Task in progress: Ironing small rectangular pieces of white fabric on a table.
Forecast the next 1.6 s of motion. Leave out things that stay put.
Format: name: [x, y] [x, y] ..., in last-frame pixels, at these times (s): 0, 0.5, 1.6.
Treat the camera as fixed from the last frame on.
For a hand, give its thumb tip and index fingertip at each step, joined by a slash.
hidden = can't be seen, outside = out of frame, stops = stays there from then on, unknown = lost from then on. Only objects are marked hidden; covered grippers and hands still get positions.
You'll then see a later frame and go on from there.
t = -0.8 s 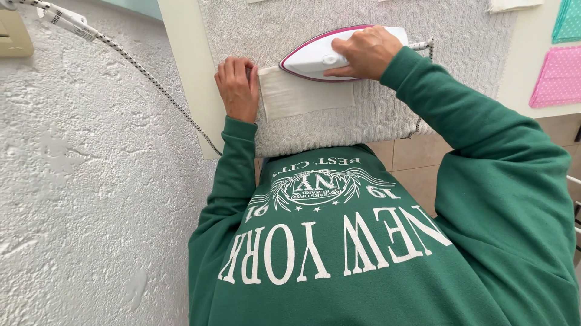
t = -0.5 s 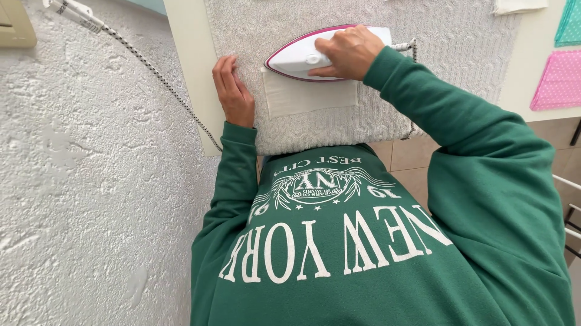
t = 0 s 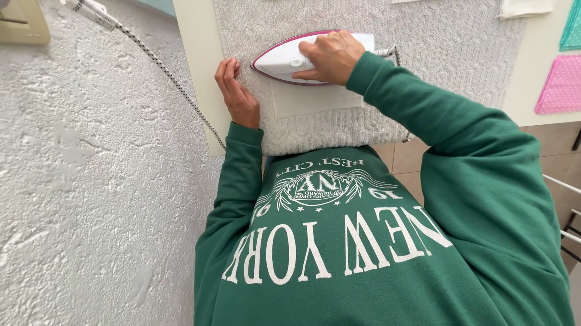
white and magenta steam iron: [311, 59] [353, 62] [456, 85]
left hand: [238, 86]/[235, 58] [278, 65]/[278, 48] [332, 85]/[329, 76]
right hand: [295, 70]/[313, 51] [335, 63]/[361, 53] [372, 106]/[389, 87]

